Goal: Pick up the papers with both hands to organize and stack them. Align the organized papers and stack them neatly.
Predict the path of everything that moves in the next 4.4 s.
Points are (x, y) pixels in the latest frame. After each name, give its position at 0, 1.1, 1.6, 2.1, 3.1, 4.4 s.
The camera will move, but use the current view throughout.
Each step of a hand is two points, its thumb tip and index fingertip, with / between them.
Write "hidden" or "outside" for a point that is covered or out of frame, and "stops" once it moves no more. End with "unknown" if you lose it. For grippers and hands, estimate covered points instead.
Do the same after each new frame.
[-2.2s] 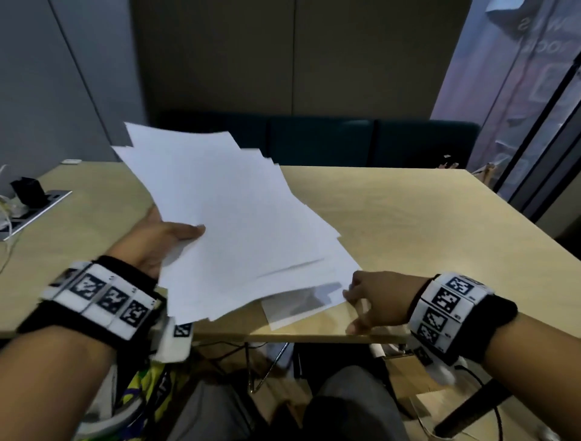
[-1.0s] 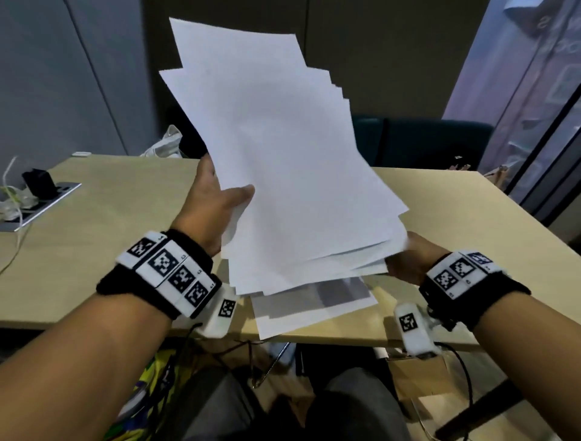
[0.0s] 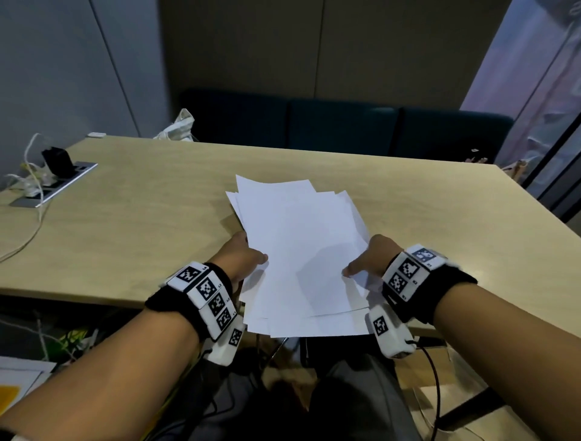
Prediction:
stack of white papers: (301, 257) (338, 149) (337, 126) (327, 98) (347, 118) (331, 158)
left hand: (266, 258)/(262, 240) (285, 168)/(267, 143) (286, 145)/(284, 124) (271, 132)/(258, 114) (285, 118)/(269, 92) (296, 148)/(268, 124)
right hand: (341, 272)/(368, 263) (386, 191)/(384, 173) (364, 171)/(369, 155) (359, 147)/(376, 140) (404, 104)/(414, 91) (381, 109)/(411, 78)

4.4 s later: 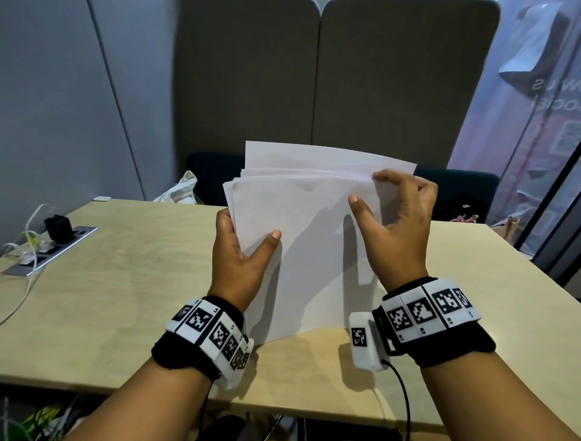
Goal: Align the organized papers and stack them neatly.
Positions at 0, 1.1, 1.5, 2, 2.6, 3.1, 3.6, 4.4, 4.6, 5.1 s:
stack of white papers: (310, 241) (308, 246) (308, 229) (312, 252) (309, 256) (312, 255) (312, 250) (310, 256) stops
left hand: (277, 230)/(250, 211) (263, 234)/(255, 226) (267, 254)/(262, 230) (270, 217)/(233, 181) (257, 195)/(238, 172) (263, 217)/(259, 214) (263, 229)/(262, 218) (261, 205)/(243, 175) (259, 217)/(239, 191) (253, 229)/(254, 228)
right hand: (355, 197)/(380, 170) (339, 254)/(347, 235) (350, 256)/(348, 243) (362, 234)/(397, 197) (359, 216)/(378, 179) (370, 226)/(369, 223) (354, 247)/(362, 237) (359, 217)/(373, 180) (366, 224)/(400, 195) (359, 241)/(359, 236)

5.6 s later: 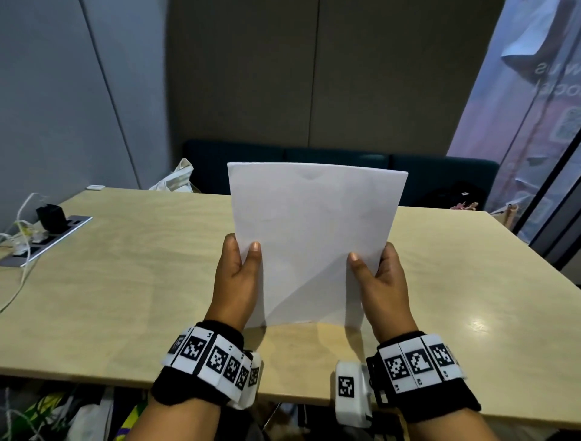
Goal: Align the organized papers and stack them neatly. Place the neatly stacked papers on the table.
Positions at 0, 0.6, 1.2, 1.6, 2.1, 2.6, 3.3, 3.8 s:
stack of white papers: (311, 244) (311, 248) (305, 251) (307, 251) (311, 245) (304, 234) (194, 241) (180, 250)
left hand: (255, 242)/(257, 234) (245, 206)/(247, 198) (249, 195)/(246, 162) (247, 207)/(228, 172) (246, 248)/(244, 248) (251, 267)/(247, 269) (147, 236)/(149, 238) (129, 242)/(131, 243)
right hand: (352, 253)/(358, 240) (358, 233)/(365, 220) (359, 214)/(368, 173) (358, 219)/(396, 166) (360, 247)/(363, 238) (346, 267)/(343, 258) (233, 250)/(232, 243) (212, 255)/(221, 254)

